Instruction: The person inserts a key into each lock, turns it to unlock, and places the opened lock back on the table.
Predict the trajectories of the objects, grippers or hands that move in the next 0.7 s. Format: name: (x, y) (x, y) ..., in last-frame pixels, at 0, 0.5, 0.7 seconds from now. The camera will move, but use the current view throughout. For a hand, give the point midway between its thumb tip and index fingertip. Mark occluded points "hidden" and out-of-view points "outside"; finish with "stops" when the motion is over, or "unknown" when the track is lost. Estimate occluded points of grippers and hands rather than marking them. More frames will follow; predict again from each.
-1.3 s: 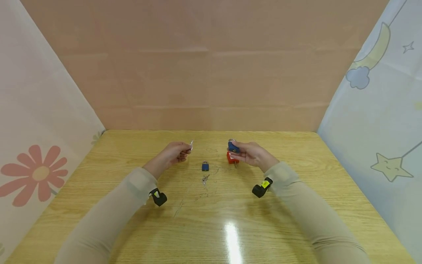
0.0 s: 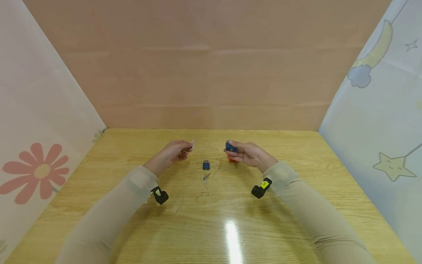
silver round-headed key: (193, 145) (227, 156) (226, 156)
left hand: (196, 146) (228, 162) (229, 161)

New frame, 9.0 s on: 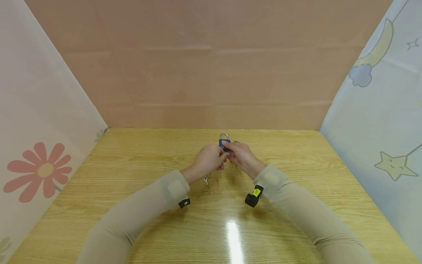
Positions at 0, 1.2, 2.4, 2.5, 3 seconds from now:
larger blue padlock: (225, 144) (226, 146) (221, 153) stops
silver round-headed key: (226, 154) (226, 155) (223, 163) stops
left hand: (229, 162) (227, 163) (222, 141) stops
right hand: (227, 143) (228, 145) (223, 154) stops

